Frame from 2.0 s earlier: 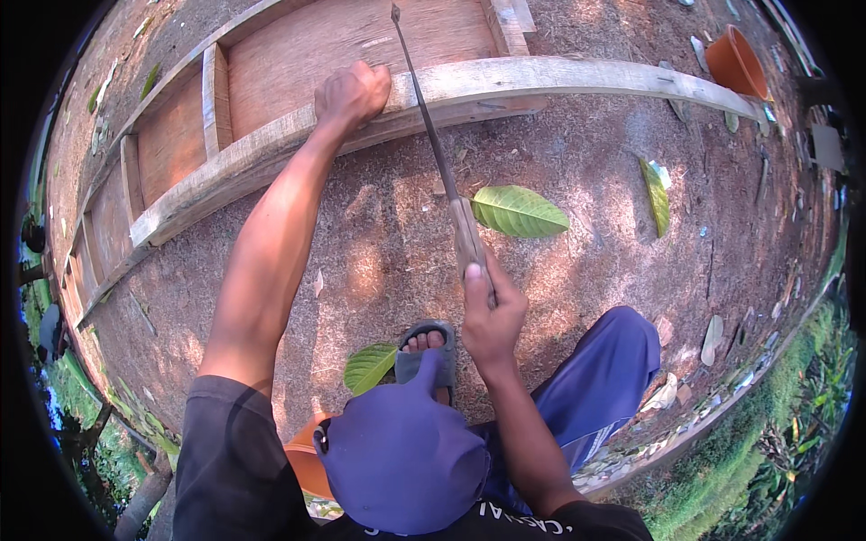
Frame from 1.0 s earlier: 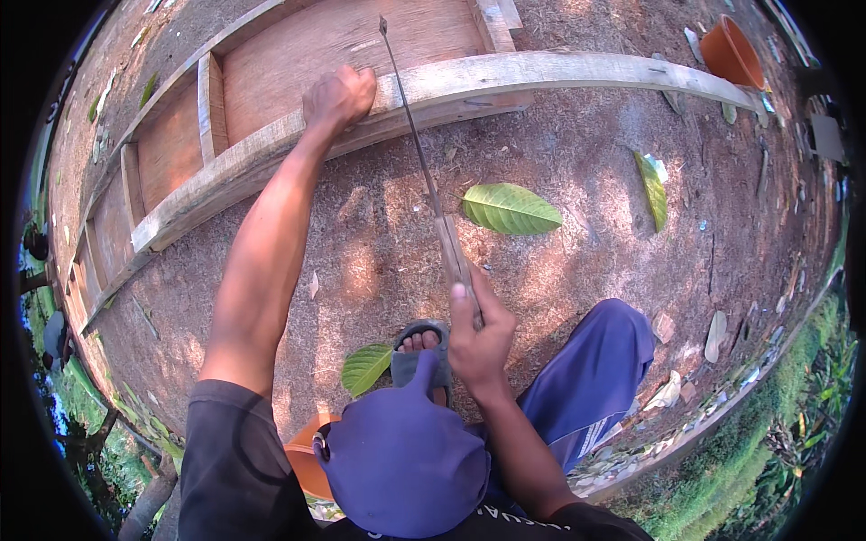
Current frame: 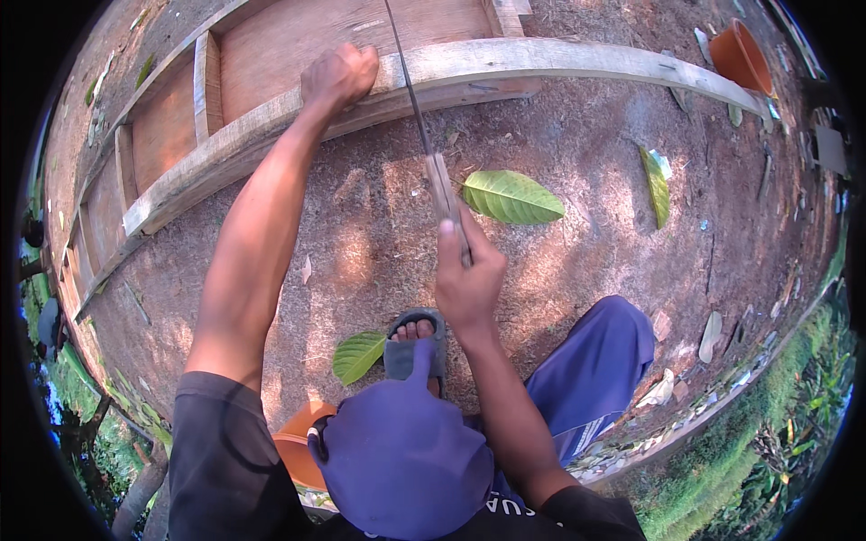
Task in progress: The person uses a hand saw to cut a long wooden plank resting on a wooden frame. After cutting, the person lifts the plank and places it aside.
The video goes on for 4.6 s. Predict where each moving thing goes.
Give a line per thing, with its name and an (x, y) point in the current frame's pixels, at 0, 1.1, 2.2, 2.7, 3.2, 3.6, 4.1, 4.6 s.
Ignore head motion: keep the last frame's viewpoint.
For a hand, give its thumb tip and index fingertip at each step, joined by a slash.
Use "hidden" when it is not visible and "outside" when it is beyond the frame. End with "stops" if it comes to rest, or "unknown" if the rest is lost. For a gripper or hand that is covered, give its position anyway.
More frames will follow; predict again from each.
hand saw with wooden handle: (428, 146) (412, 91) (418, 120) (416, 88) (417, 94) (421, 111) (419, 124) (422, 129)
right hand: (445, 238)/(453, 211) (432, 172)/(442, 150) (441, 203)/(448, 180) (433, 170)/(441, 151) (428, 167)/(441, 146) (437, 209)/(446, 183) (437, 212)/(446, 187) (441, 218)/(450, 192)

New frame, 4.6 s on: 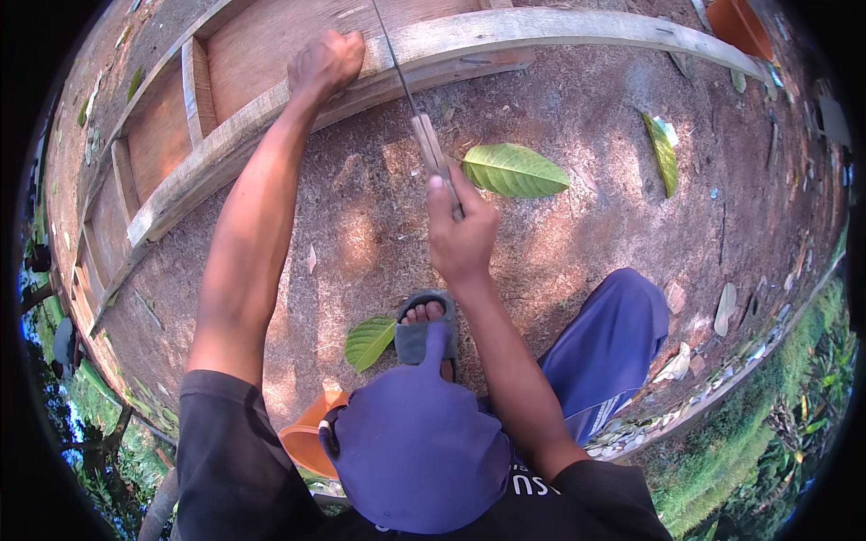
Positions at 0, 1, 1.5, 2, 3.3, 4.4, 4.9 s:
hand saw with wooden handle: (414, 108) (427, 148) (426, 165) (438, 188) (409, 96) (414, 137) (424, 151)
right hand: (440, 196)/(448, 169) (453, 228)/(458, 200) (452, 238)/(454, 209) (466, 256)/(472, 223) (435, 172)/(439, 151) (440, 220)/(447, 195) (454, 222)/(460, 193)

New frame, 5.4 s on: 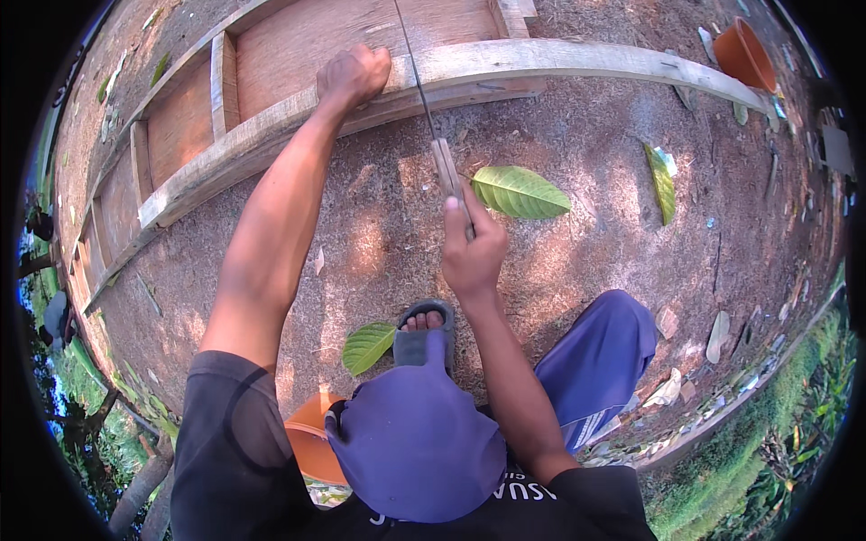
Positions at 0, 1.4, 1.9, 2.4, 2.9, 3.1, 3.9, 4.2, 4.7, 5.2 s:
hand saw with wooden handle: (433, 131) (428, 100) (434, 98) (427, 91) (436, 105) (445, 185) (434, 108) (463, 262) (460, 254) (469, 264)
right hand: (454, 207)/(461, 184) (447, 164)/(458, 142) (452, 168)/(460, 145) (450, 158)/(455, 141) (457, 186)/(465, 165) (459, 248)/(471, 217) (450, 193)/(458, 171) (474, 315)/(483, 283) (471, 302)/(478, 273) (479, 317)/(485, 286)

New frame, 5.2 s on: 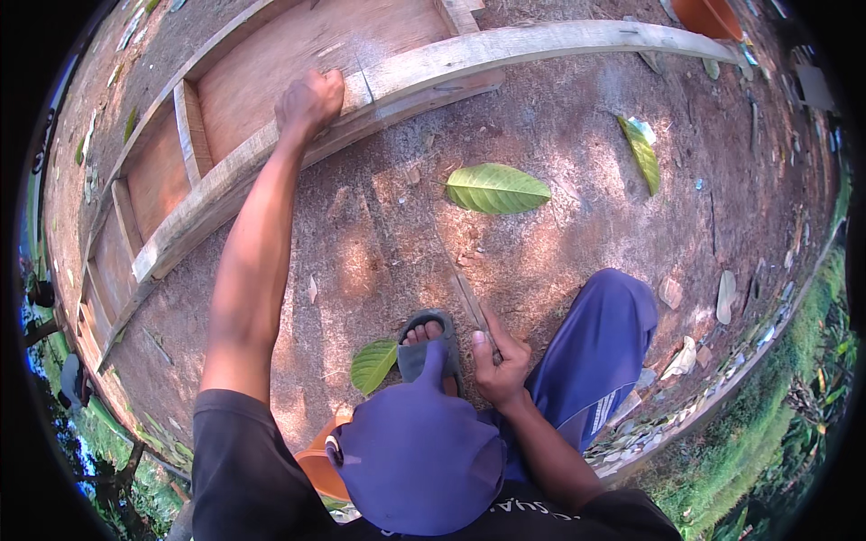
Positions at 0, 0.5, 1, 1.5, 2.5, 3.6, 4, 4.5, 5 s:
hand saw with wooden handle: (453, 265) (449, 258) (455, 258) (452, 262) (448, 253) (414, 164) (448, 253) (449, 248) (453, 265)
right hand: (471, 317)/(473, 285) (466, 311)/(469, 281) (474, 312)/(476, 281) (474, 317)/(476, 285) (467, 307)/(471, 273) (443, 243)/(452, 213) (476, 315)/(478, 285) stops

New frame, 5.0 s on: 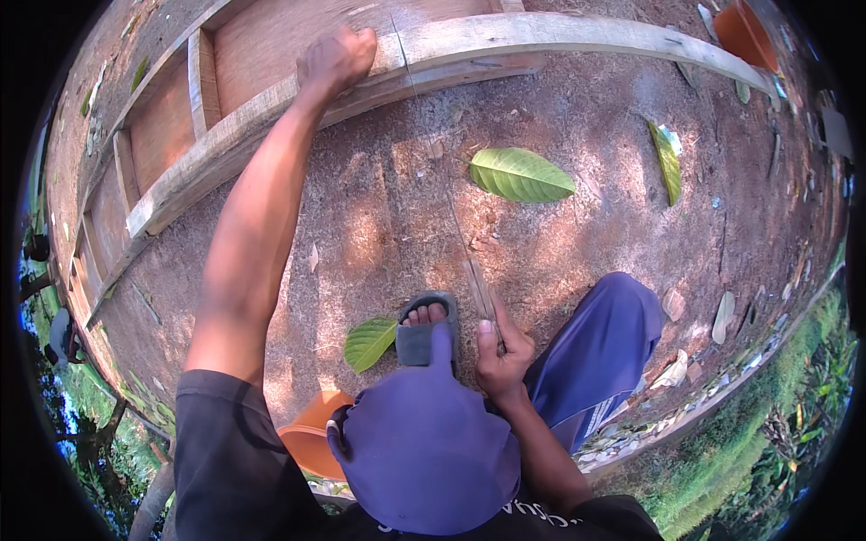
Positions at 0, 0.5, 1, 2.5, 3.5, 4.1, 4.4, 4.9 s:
hand saw with wooden handle: (467, 252) (465, 236) (458, 220) (443, 183) (436, 192) (438, 172) (424, 94) (423, 95)
right hand: (483, 305)/(489, 271) (481, 294)/(489, 261) (477, 294)/(489, 257) (467, 251)/(474, 220) (448, 289)/(455, 296) (459, 259)/(459, 272) (446, 169)/(448, 194) (438, 170)/(440, 183)

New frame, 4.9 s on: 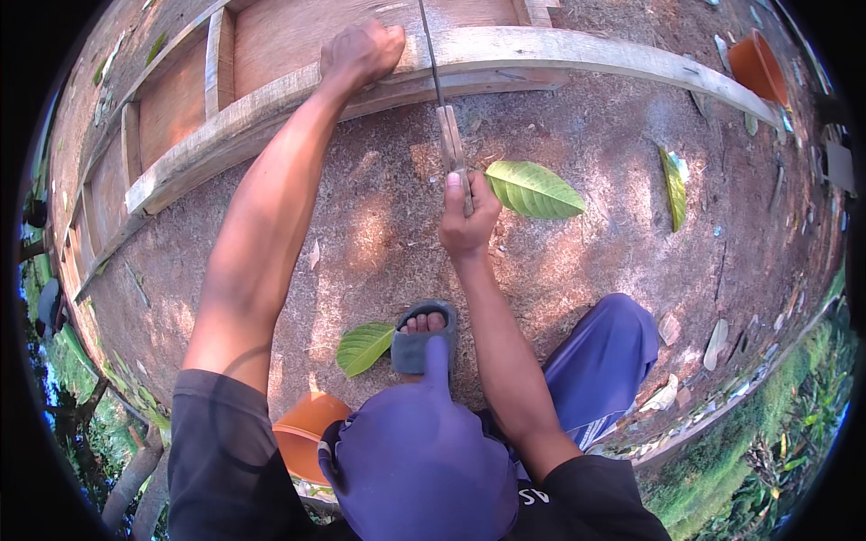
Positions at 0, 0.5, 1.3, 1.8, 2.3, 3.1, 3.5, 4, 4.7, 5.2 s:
hand saw with wooden handle: (441, 100) (442, 96) (453, 183) (447, 163) (446, 138) (466, 249) (451, 197) (448, 178) (460, 228) (454, 186)
right hand: (450, 177)/(451, 191) (457, 184)/(455, 206) (472, 270)/(465, 287) (461, 251)/(458, 265) (462, 220)/(459, 243) (481, 311)/(477, 319) (463, 276)/(462, 284) (461, 260)/(462, 270) (479, 313)/(476, 328) (467, 268)/(466, 279)

